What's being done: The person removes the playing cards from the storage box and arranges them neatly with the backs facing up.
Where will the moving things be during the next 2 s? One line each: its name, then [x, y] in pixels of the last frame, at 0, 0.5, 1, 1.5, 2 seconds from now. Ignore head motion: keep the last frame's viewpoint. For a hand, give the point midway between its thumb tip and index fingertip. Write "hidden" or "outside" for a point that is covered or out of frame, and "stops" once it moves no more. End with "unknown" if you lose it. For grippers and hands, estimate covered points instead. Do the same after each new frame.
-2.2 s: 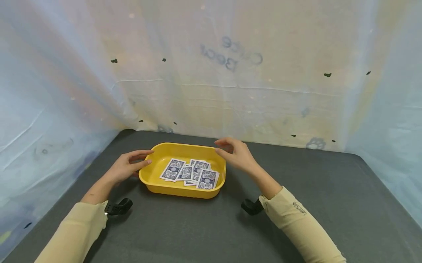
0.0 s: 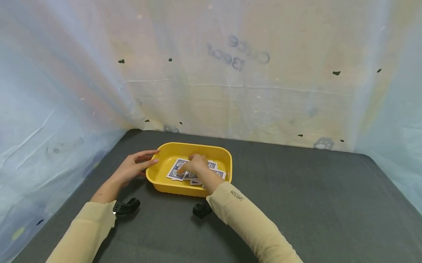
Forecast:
blue-backed playing card: [179, 169] [180, 171] [179, 172] [181, 168] [189, 160]
right hand: [180, 165] [181, 170] [182, 166] [182, 159] [190, 152]

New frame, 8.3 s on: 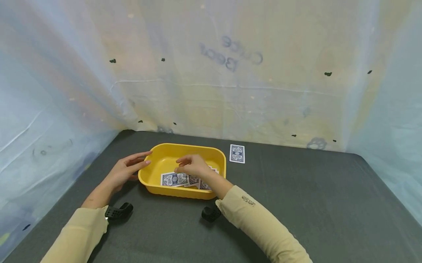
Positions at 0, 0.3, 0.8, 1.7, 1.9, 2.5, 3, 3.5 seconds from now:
blue-backed playing card: [175, 179] [175, 179] [177, 178] [176, 175] [176, 171] [180, 162] [191, 155] [200, 153]
right hand: [172, 167] [171, 171] [172, 178] [174, 170] [175, 166] [179, 160] [190, 154] [200, 152]

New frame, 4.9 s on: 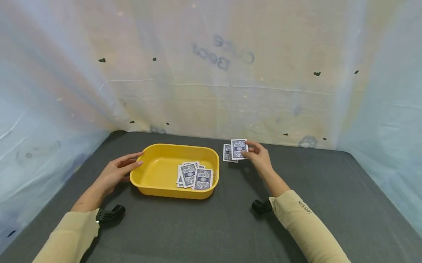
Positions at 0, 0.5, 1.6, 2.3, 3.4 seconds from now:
blue-backed playing card: [239, 149] [248, 151] [251, 154] stops
right hand: [241, 147] [249, 150] [254, 154] [253, 150] [210, 137]

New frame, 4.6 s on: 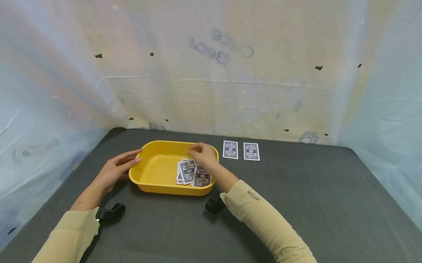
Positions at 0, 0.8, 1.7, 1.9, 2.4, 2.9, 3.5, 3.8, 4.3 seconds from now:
blue-backed playing card: [189, 171] [189, 171] [183, 176] [183, 175] [181, 170] [179, 164] [187, 158] [195, 155] [205, 153]
right hand: [185, 152] [185, 165] [180, 174] [181, 172] [180, 162] [178, 156] [187, 149] [195, 148] [206, 145]

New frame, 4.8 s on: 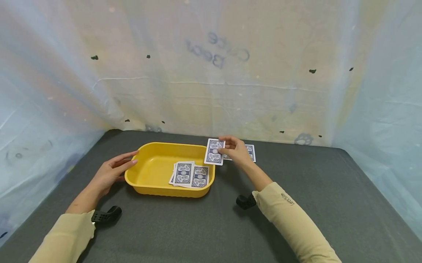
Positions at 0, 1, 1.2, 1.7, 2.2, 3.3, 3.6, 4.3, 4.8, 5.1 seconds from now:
blue-backed playing card: [215, 152] [243, 148] [248, 149] [255, 151] [263, 151] [268, 154] stops
right hand: [216, 145] [245, 142] [250, 144] [256, 145] [265, 145] [271, 149] [270, 151] [269, 150] [260, 146] [252, 145]

